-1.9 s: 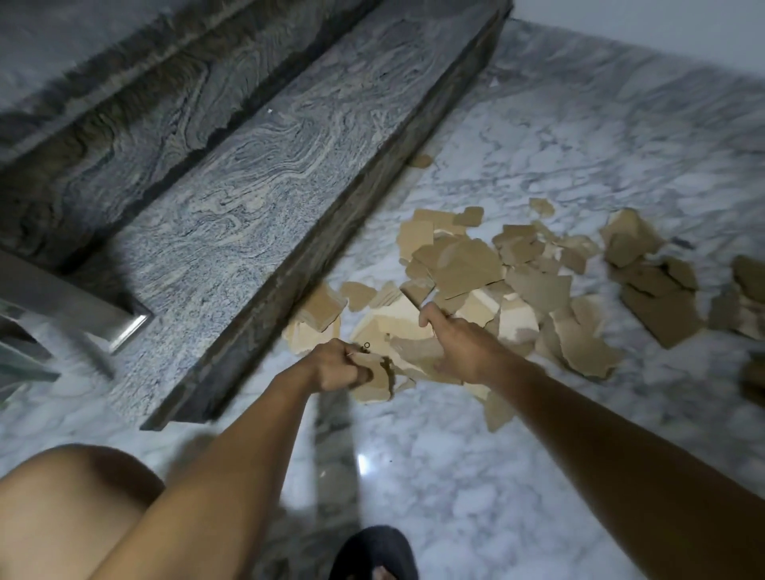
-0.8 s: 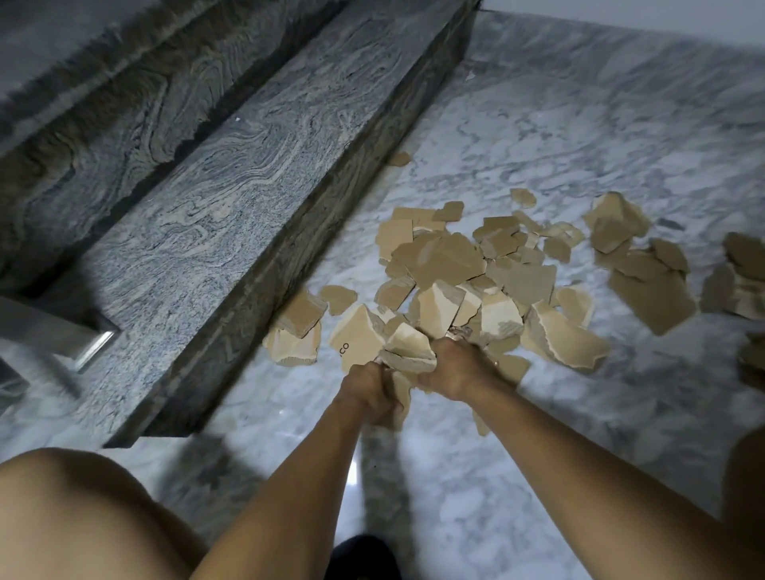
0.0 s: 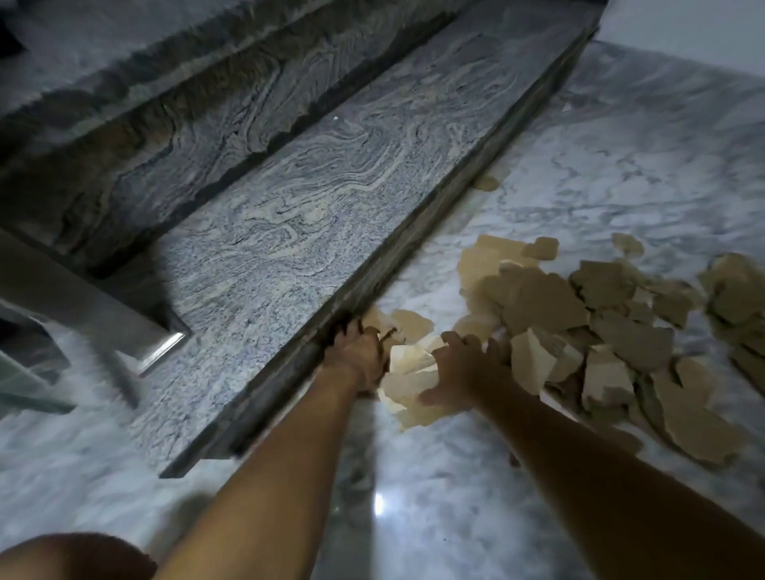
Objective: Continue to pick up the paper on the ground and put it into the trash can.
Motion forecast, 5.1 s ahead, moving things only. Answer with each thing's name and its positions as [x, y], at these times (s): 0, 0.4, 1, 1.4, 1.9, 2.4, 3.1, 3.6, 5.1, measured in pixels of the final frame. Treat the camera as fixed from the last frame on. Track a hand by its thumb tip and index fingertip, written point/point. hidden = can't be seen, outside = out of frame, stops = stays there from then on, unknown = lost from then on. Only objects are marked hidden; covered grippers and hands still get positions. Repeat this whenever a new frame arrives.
bunch of small torn cardboard scraps: [378, 325] [387, 343] [367, 370] [377, 380] [395, 376] [481, 386] [450, 381] [526, 414] [511, 416]
bunch of cream and tan cardboard scraps: [412, 380] [415, 367] [414, 322] [405, 341] [448, 309] [552, 363] [515, 364] [614, 331] [634, 427]
left hand: [383, 350]/[371, 333] [385, 354]/[376, 316] [376, 380]/[354, 362] [378, 396]/[355, 345] [395, 380]/[383, 363] [492, 416]/[481, 366] [449, 402]/[450, 385] [524, 439]/[531, 409] [500, 432]/[513, 398]
right hand: [418, 402]/[433, 361] [419, 395]/[427, 332] [408, 328]/[423, 300] [393, 354]/[417, 305] [445, 324]/[463, 294] [600, 379]/[580, 358] [529, 393]/[512, 346] [636, 367]/[623, 330] [659, 469]/[650, 418]

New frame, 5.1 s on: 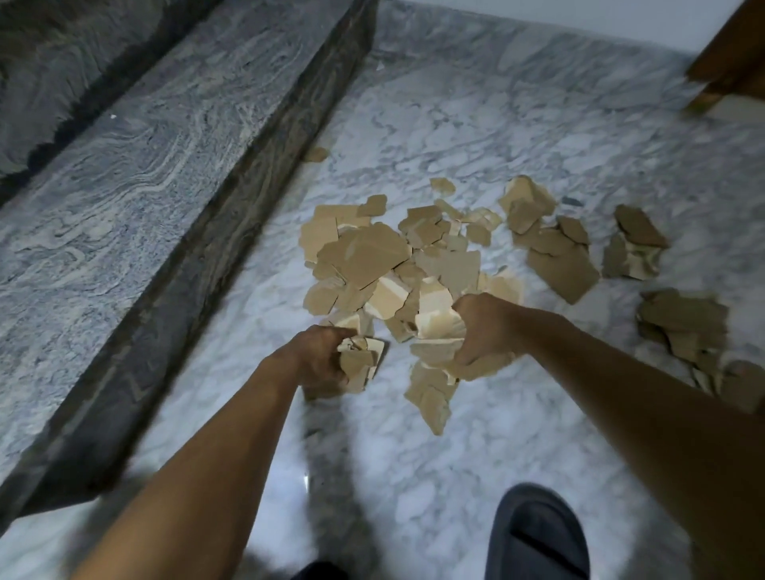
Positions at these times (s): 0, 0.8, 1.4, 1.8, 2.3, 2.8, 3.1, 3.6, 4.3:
bunch of small torn cardboard scraps: [356, 362] [353, 338] [368, 344] [350, 344] [297, 335] [332, 352] [332, 330] [336, 361] [350, 338]
bunch of cream and tan cardboard scraps: [441, 338] [440, 373] [456, 350] [428, 341] [399, 339] [422, 344] [412, 317] [406, 337] [404, 341]
left hand: [346, 379]/[358, 346] [343, 356]/[351, 333] [364, 365]/[370, 346] [356, 359]/[363, 315] [292, 351]/[296, 337] [342, 360]/[345, 344] [340, 344]/[352, 333] [340, 372]/[354, 364] [352, 355]/[335, 330]
right hand: [457, 365]/[454, 327] [451, 391]/[423, 331] [456, 358]/[445, 323] [426, 349]/[407, 327] [408, 364]/[411, 339] [401, 342]/[421, 315] [394, 308]/[393, 300] [376, 309]/[394, 290] [410, 358]/[410, 330]

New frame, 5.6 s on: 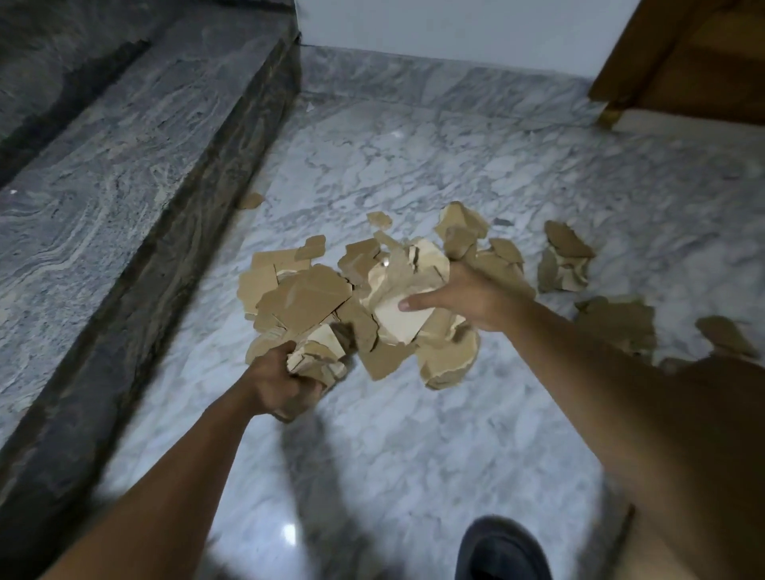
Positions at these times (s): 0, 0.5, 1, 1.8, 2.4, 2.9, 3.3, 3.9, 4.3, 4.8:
bunch of small torn cardboard scraps: hidden [339, 363] [345, 370] [354, 377] [356, 357] [391, 332] [577, 326] hidden hidden hidden
bunch of cream and tan cardboard scraps: [409, 297] [444, 360] [473, 336] [439, 371] [461, 353] [489, 354] [654, 368] hidden hidden hidden
right hand: [397, 310]/[406, 283] [456, 385]/[453, 336] [485, 360]/[484, 328] [431, 395]/[437, 346] [443, 365]/[469, 345] [475, 356]/[494, 328] [689, 357]/[668, 336] unknown

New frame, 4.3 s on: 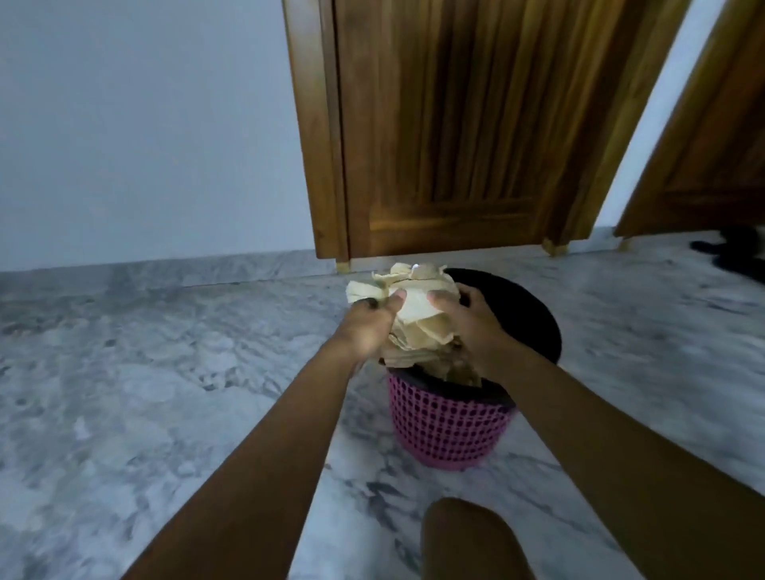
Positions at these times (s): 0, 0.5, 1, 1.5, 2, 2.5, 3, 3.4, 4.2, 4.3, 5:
bunch of small torn cardboard scraps: [385, 305] [444, 359] hidden hidden hidden hidden hidden hidden hidden hidden hidden
bunch of cream and tan cardboard scraps: [418, 317] [466, 362] hidden hidden hidden hidden hidden hidden hidden hidden hidden
left hand: [408, 284]/[401, 298] [380, 284]/[391, 295] outside unknown
right hand: [429, 294]/[443, 285] [459, 292]/[469, 292] outside unknown

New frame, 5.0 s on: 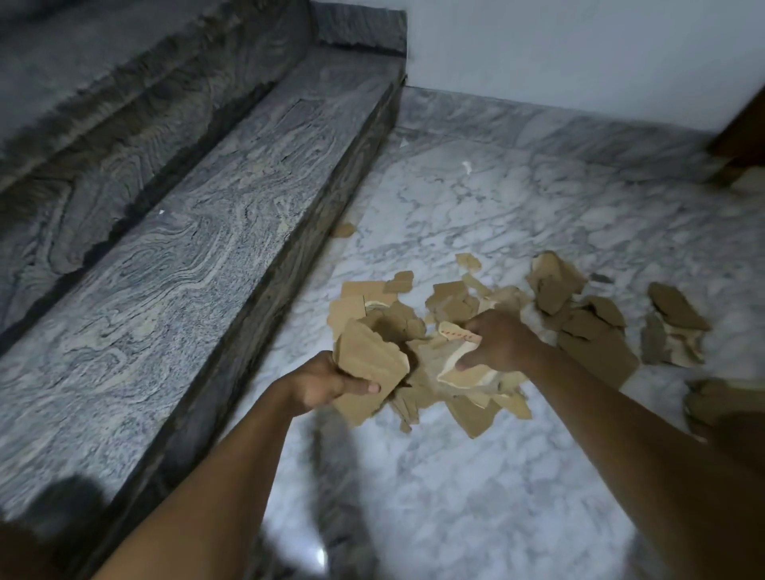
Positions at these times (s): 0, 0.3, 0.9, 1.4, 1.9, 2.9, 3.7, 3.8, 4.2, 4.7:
stack of flat brown cardboard pieces: [368, 365] [385, 350] [302, 377] [327, 375] [368, 380] [346, 383] [361, 379] [389, 372] [490, 393] [437, 368]
stack of grey and cream cardboard pieces: [457, 361] [461, 369] [390, 430] [388, 453] [427, 441] [399, 446] [474, 402] [513, 383] [545, 413] [557, 390]
left hand: [376, 398]/[375, 375] [394, 373]/[390, 357] [306, 400]/[295, 382] [330, 392]/[318, 375] [367, 398]/[349, 365] [339, 399]/[337, 371] [352, 400]/[358, 378] [382, 394]/[387, 371] [481, 400]/[487, 361] [440, 390]/[444, 372]
right hand: [453, 370]/[470, 353] [455, 375]/[464, 363] [388, 432]/[396, 389] [384, 462]/[393, 405] [460, 450]/[449, 427] [387, 457]/[401, 399] [466, 426]/[474, 385] [520, 403]/[523, 362] [564, 425]/[562, 401] [544, 408]/[563, 380]

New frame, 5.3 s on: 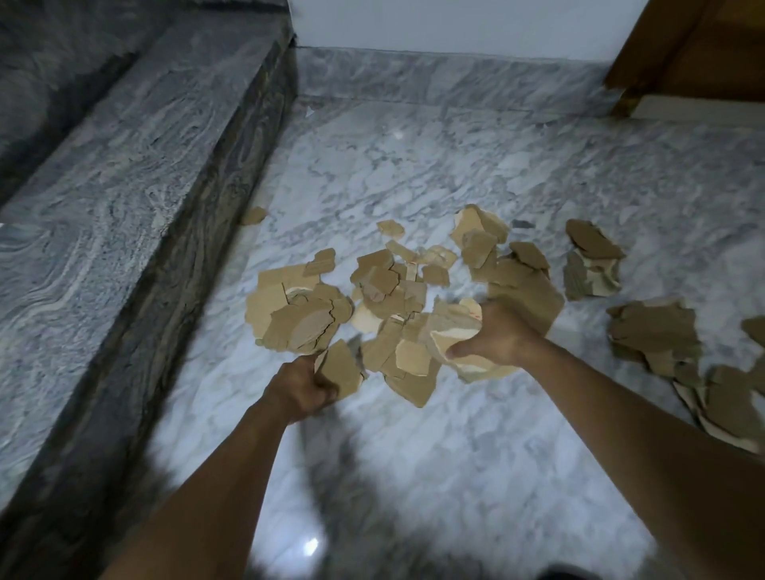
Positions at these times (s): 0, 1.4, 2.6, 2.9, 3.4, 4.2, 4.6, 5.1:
stack of flat brown cardboard pieces: [338, 371] [350, 364] [337, 373] [342, 371] [400, 346] [334, 365] [332, 335] [327, 326]
stack of grey and cream cardboard pieces: [464, 341] [457, 348] [434, 340] [488, 333] [493, 351] [429, 361] [424, 339] [452, 367]
left hand: [335, 391]/[330, 369] [351, 384]/[351, 369] [340, 385]/[335, 374] [349, 387]/[346, 374] [400, 366]/[388, 335] [336, 380]/[326, 353] [334, 357]/[329, 339] [330, 342]/[305, 311]
right hand: [446, 355]/[463, 332] [450, 367]/[456, 315] [424, 356]/[439, 300] [481, 349]/[493, 304] [476, 366]/[498, 342] [413, 367]/[434, 317] [404, 341]/[434, 313] [434, 377]/[433, 341]

